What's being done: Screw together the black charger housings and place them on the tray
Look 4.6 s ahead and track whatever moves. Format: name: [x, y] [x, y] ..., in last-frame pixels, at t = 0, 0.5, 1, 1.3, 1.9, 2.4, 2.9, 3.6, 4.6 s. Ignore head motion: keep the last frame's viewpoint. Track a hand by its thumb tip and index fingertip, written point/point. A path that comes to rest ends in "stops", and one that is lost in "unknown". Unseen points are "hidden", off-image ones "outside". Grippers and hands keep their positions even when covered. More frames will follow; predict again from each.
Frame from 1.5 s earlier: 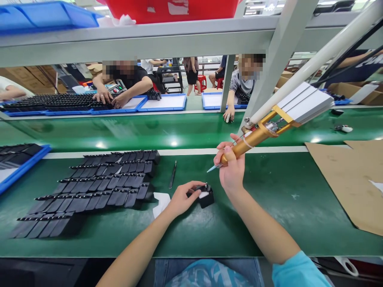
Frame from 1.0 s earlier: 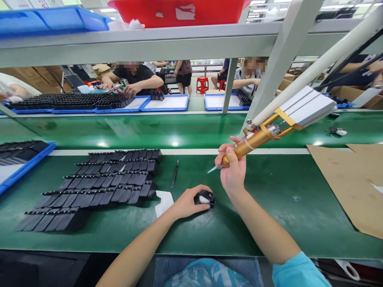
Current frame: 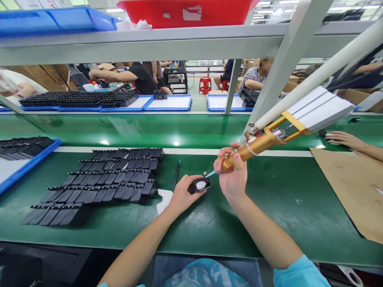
gold glue dispenser with blue nozzle: [261, 143] [258, 144] [256, 147] [255, 146] [258, 150] [254, 155] [251, 151] [291, 149] [275, 136]
left hand: [203, 190]/[202, 178] [202, 187]/[199, 176] [201, 187]/[197, 176] [200, 186]/[197, 175] [207, 190]/[205, 175] [209, 194]/[208, 179] [207, 191]/[205, 176] [179, 176]/[174, 173] [203, 201]/[208, 195]
right hand: [235, 153]/[232, 147] [236, 154]/[234, 147] [236, 155]/[231, 156] [236, 157]/[231, 147] [232, 163]/[229, 151] [234, 167]/[228, 160] [238, 161]/[232, 147] [263, 164]/[272, 154] [214, 194]/[208, 187]

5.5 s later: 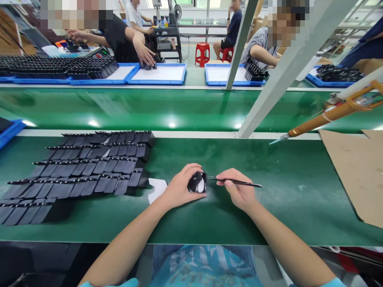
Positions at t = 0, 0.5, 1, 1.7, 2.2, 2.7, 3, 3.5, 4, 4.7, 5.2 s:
black charger housing: [198, 183] [198, 185] [198, 184] [198, 184] [192, 177] [189, 174] [188, 171] [191, 174] [194, 178] [196, 180] [189, 180]
black tweezers: [238, 183] [235, 188] [234, 190] [235, 183] [227, 196] [214, 177] [211, 178] stops
left hand: [206, 194]/[204, 173] [205, 195]/[204, 174] [206, 197]/[204, 173] [206, 197]/[204, 173] [202, 190]/[198, 168] [188, 185]/[195, 158] [193, 171]/[191, 158] [193, 178]/[202, 171] [194, 176]/[200, 163] [197, 183]/[200, 176] [186, 167]/[194, 166]
right hand: [225, 181]/[217, 179] [221, 188]/[216, 188] [221, 190]/[216, 192] [225, 184]/[219, 187] [219, 197]/[211, 193] [214, 175]/[208, 169] [215, 174]/[209, 172] [215, 173]/[208, 168] [214, 172]/[208, 170] stops

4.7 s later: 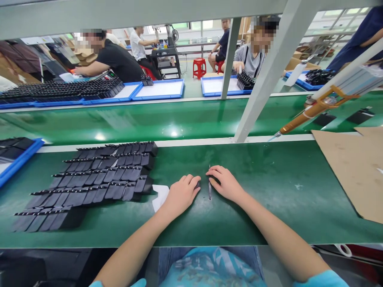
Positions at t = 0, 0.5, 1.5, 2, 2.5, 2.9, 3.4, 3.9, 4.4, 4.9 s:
black charger housing: [197, 185] [188, 185] [126, 209] [72, 216] [138, 187] [142, 188] [101, 228] [88, 216] stops
left hand: [197, 188]/[200, 180] [185, 172]/[193, 171] [133, 210]/[131, 197] [85, 209]/[76, 200] [143, 191]/[140, 179] [143, 193]/[145, 176] [104, 237]/[103, 217] [92, 223]/[89, 204] [124, 202]/[110, 186] [139, 182]/[133, 169]

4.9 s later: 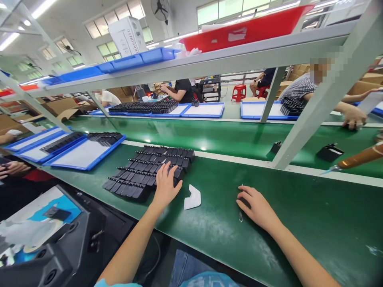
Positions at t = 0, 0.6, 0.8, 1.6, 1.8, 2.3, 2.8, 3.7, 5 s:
gold glue dispenser with blue nozzle: [362, 157] [362, 157] [362, 157] [362, 157] [362, 157] [362, 157] [362, 157] [362, 157] [298, 148]
black charger housing: [276, 147] [276, 147] [276, 147] [240, 140] [223, 147] [208, 164] [202, 165] [227, 173] [230, 173]
black charger housing: [330, 153] [330, 153] [330, 153] [330, 153] [330, 153] [330, 153] [257, 146] [237, 184] [237, 184]
left hand: [179, 179]/[177, 167] [194, 169]/[195, 166] [218, 178]/[220, 174] [222, 180]/[227, 177] [222, 177]/[220, 165] [222, 182]/[218, 162] [224, 184]/[218, 163] [238, 198]/[234, 171] [224, 193]/[228, 181]
right hand: [239, 200]/[239, 200] [247, 197]/[243, 199] [256, 195]/[246, 193] [239, 142]/[243, 139] [229, 154]/[230, 148] [244, 153]/[245, 145] [256, 146]/[261, 142] unknown

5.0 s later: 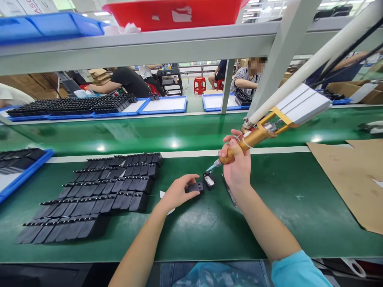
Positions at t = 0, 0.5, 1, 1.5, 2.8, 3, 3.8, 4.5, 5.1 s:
gold glue dispenser with blue nozzle: [253, 139] [254, 142] [251, 143] [253, 143] [250, 147] [250, 146] [249, 141] stops
black charger housing: [194, 188] [194, 182] [195, 180] [193, 180] [199, 185] [199, 184] [189, 180] [190, 183] [195, 183]
left hand: [199, 191]/[200, 178] [191, 180]/[194, 177] [199, 185]/[197, 176] [195, 186]/[194, 176] [203, 189]/[199, 177] [202, 189]/[198, 177] [194, 181]/[195, 173] [195, 183]/[198, 175] [197, 182]/[197, 177]
right hand: [231, 140]/[233, 134] [231, 142]/[231, 136] [233, 145]/[231, 139] [234, 145]/[232, 145] [233, 157]/[225, 154] [235, 157]/[228, 145] [241, 147]/[234, 138] [239, 146]/[234, 138] [238, 145]/[234, 136]

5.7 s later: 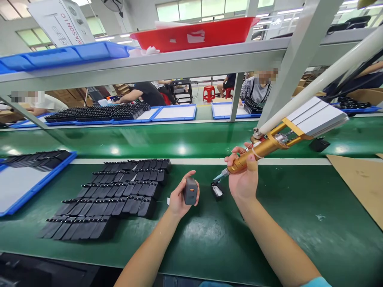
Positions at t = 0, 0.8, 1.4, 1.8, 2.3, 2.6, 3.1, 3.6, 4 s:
gold glue dispenser with blue nozzle: [262, 149] [265, 143] [265, 144] [264, 145] [263, 149] [264, 153] [264, 155] [264, 157] [265, 162]
black charger housing: [191, 192] [176, 183] stops
black charger housing: [217, 191] [216, 189] [207, 193] [208, 196] [205, 189] [201, 189] [202, 192] [208, 192] [211, 194]
left hand: [187, 177]/[195, 172] [219, 199]/[211, 176] [212, 198]/[209, 177] [208, 190]/[210, 187] [209, 194]/[206, 184] [205, 192]/[203, 183] [205, 194]/[203, 183] [212, 196]/[208, 184] [215, 197]/[212, 183]
right hand: [251, 154]/[247, 145] [254, 148]/[252, 143] [253, 148]/[251, 143] [253, 149]/[249, 143] [249, 155]/[243, 150] [248, 159]/[239, 153] [248, 159]/[240, 156] [248, 164]/[237, 155] [245, 170]/[236, 168]

